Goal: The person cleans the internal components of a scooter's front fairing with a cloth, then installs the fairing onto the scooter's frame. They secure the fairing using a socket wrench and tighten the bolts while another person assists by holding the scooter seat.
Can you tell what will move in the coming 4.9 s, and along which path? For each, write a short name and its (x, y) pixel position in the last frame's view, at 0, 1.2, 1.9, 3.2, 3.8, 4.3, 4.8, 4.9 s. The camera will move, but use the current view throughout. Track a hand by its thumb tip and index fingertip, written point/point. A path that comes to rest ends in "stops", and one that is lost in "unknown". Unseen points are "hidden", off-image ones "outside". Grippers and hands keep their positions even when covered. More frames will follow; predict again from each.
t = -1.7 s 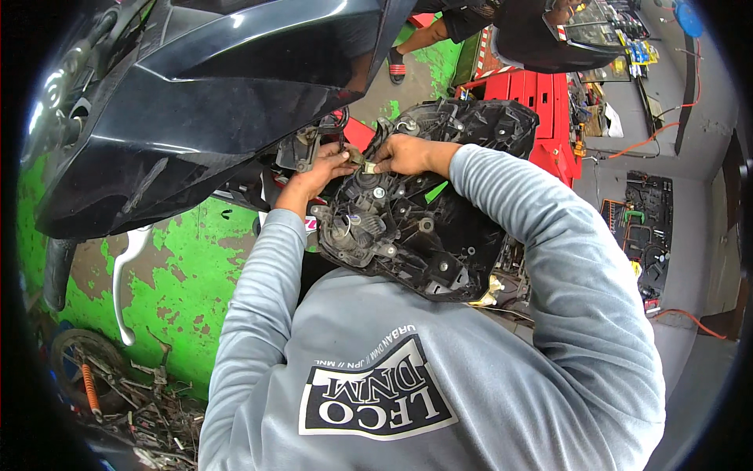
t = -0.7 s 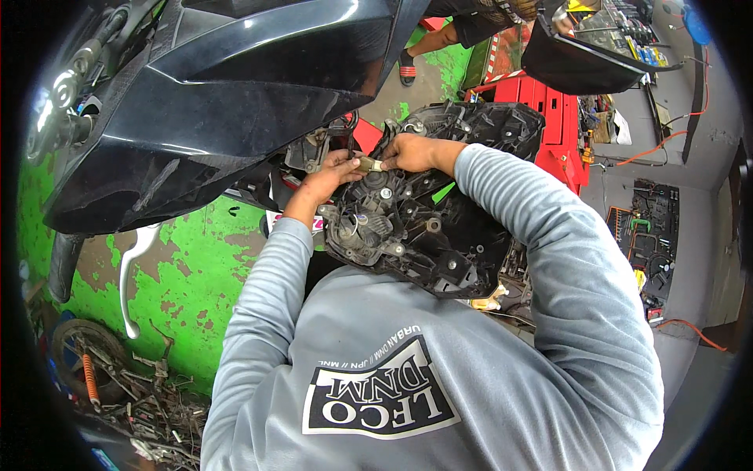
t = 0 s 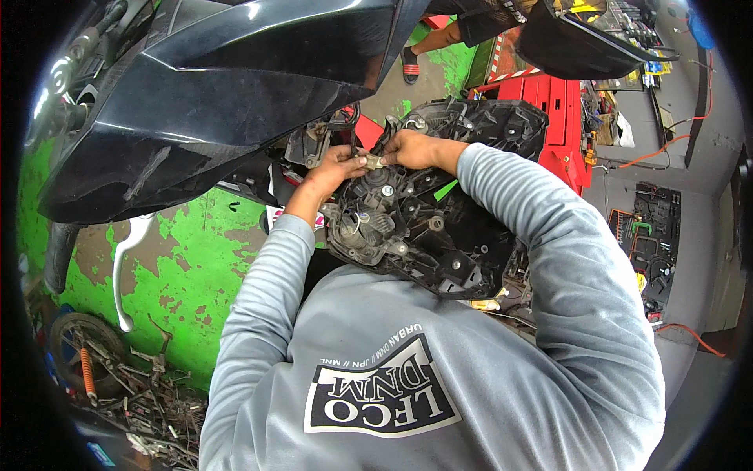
left hand: (364, 158)/(369, 153) (376, 166)/(376, 161) (375, 165)/(376, 159) (378, 173)/(380, 152) (361, 156)/(363, 148) (369, 155)/(366, 149) (372, 157)/(371, 160) (374, 159)/(374, 162)

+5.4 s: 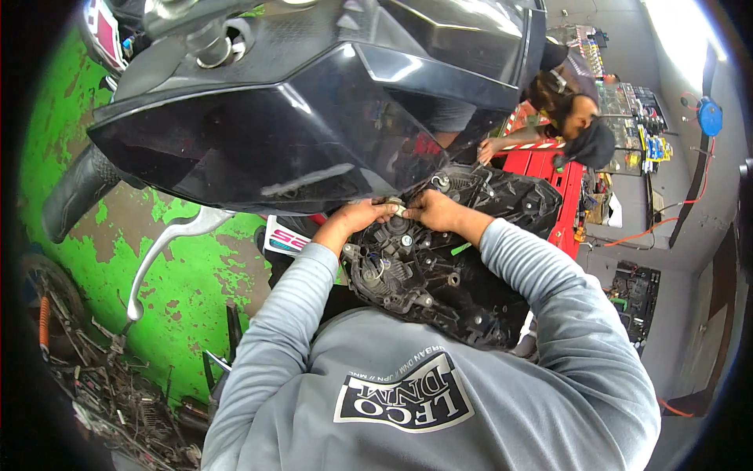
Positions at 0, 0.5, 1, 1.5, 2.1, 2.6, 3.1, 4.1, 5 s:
black scooter front fairing: (453, 261) (440, 253) (440, 252) (438, 253) (435, 249) (433, 249) (426, 249) (413, 220) (395, 204)
left hand: (394, 208)/(393, 210) (393, 199)/(391, 190) (396, 196)/(389, 198) (395, 192)/(391, 195) (399, 204)/(397, 198) (398, 208)/(393, 196) (420, 305)/(432, 283) (388, 291)/(392, 274) (325, 239)/(330, 221)
right hand: (406, 217)/(412, 215) (406, 224)/(409, 207) (400, 224)/(408, 205) (398, 224)/(407, 207) (405, 216)/(399, 192) (407, 214)/(397, 191) (419, 191)/(418, 199) (455, 191)/(424, 188) (450, 187)/(415, 180)

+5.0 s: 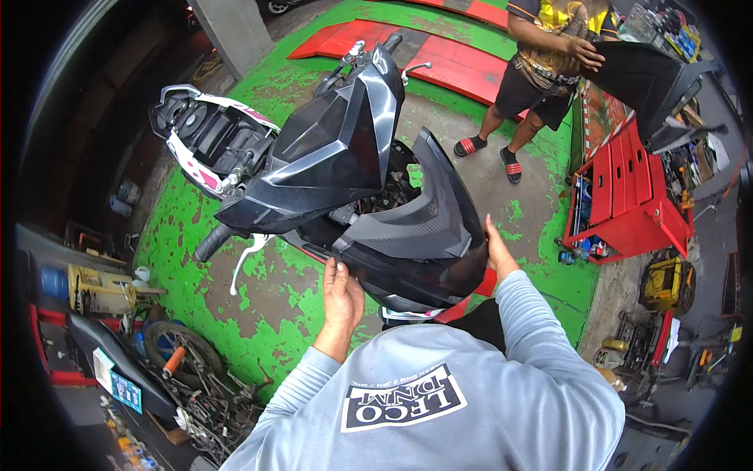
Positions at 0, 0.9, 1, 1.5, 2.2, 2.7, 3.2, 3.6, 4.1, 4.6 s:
black scooter front fairing: (421, 241) (391, 221) (387, 221) (392, 216) (385, 209) (402, 222) stops
left hand: (341, 264)/(342, 253) (295, 250)/(283, 247) (291, 253)/(280, 254) (314, 232)/(279, 248) (341, 222)/(301, 211) (346, 210)/(324, 203) (352, 203)/(327, 195) (342, 215)/(315, 205) (336, 210)/(306, 204) (342, 210)/(315, 202)
right hand: (490, 215)/(466, 222) (451, 212)/(448, 198) (448, 210)/(446, 195) (442, 204)/(441, 188) (434, 202)/(435, 187) (386, 169)/(377, 150) (380, 169)/(363, 150) (372, 178)/(363, 145) (367, 162)/(356, 138) (369, 179)/(352, 150)

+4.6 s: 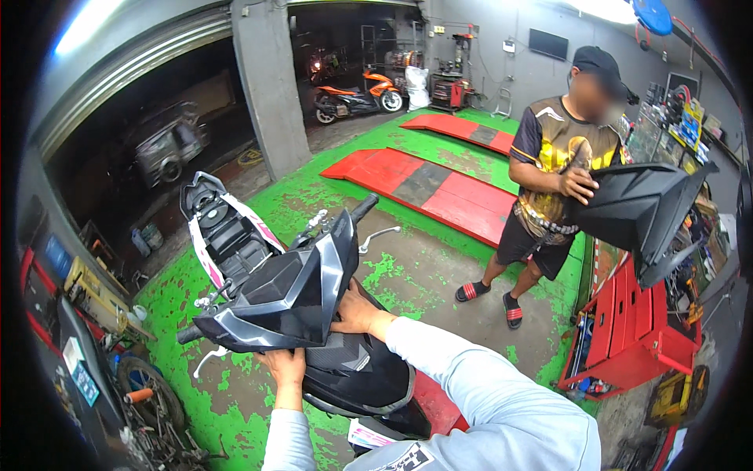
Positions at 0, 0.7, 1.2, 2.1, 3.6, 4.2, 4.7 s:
left hand: (302, 345)/(281, 332) (307, 342)/(288, 327) (296, 348)/(274, 339) (278, 345)/(260, 362) (304, 404)/(296, 400) (318, 386)/(297, 396) (316, 385)/(289, 390)
right hand: (328, 326)/(319, 298) (334, 296)/(335, 285) (344, 275)/(349, 255) (411, 346)/(406, 353) (380, 307)/(383, 307) (383, 304)/(384, 305) (363, 296)/(366, 287)

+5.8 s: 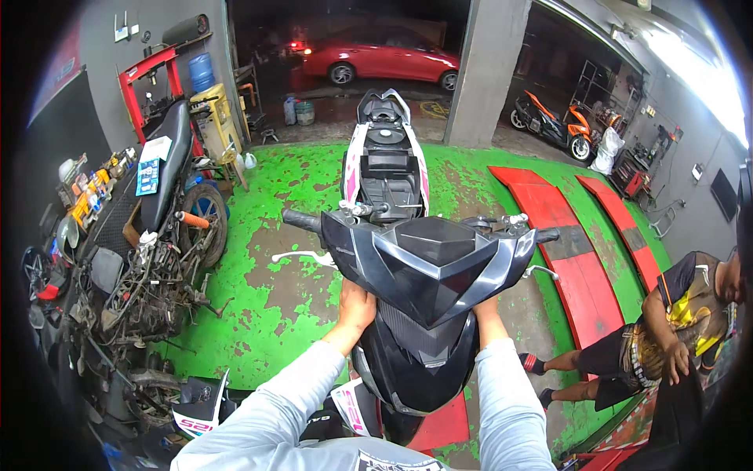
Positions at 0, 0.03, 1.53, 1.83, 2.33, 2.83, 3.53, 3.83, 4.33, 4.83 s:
black scooter front fairing: (419, 357) (417, 358) (424, 360) (424, 360) (414, 356) (409, 354) (398, 351) (398, 344) (385, 338) (379, 336)
left hand: (376, 287)/(365, 269) (375, 288)/(364, 270) (406, 307)/(399, 283) (412, 300)/(402, 271) (413, 304)/(400, 269) (418, 310)/(412, 283) (413, 308)/(410, 284) (341, 338)/(343, 308) (238, 357)/(227, 347) (214, 314)/(208, 308)
right hand: (465, 279)/(477, 266) (463, 278)/(475, 264) (440, 318)/(457, 285) (438, 316)/(469, 291) (417, 371)/(440, 343) (427, 374)/(446, 354) (390, 347)/(422, 320) (380, 342)/(421, 318) (364, 322)/(402, 297) (389, 316)/(416, 301)

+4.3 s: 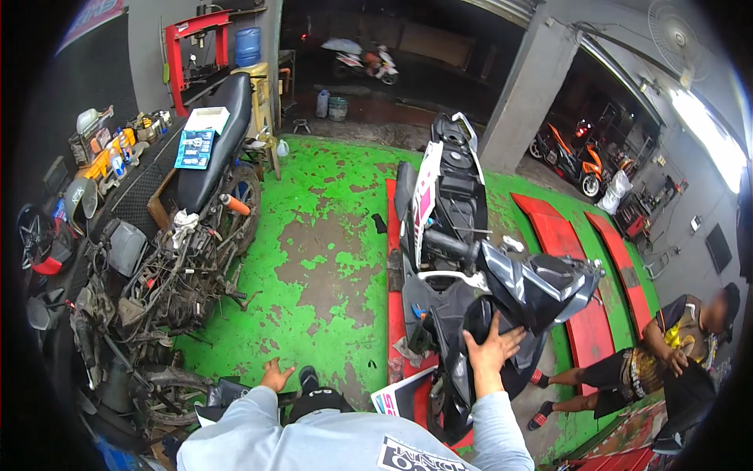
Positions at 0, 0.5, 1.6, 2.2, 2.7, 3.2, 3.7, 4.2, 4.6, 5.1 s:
small metal screw: hidden hidden hidden (213, 137) (217, 133) (216, 135) (214, 130) (205, 116) (260, 167) (356, 269)
left hand: (294, 370)/(276, 358) (261, 322)/(247, 313) (190, 143)/(185, 143) (211, 137)/(210, 137) (216, 137)/(219, 135) (216, 135)/(218, 133) (213, 130)/(216, 129) (205, 113)/(210, 111) (267, 162)/(263, 168) (359, 267)/(355, 275)
right hand: (466, 334)/(501, 313) (481, 329)/(509, 317) (419, 257)/(454, 251) (377, 215)/(406, 203) (374, 207)/(401, 194) (374, 202)/(399, 189) (377, 201)/(403, 189) (440, 233)/(469, 231) (498, 341)/(515, 365) (472, 312)/(502, 322)

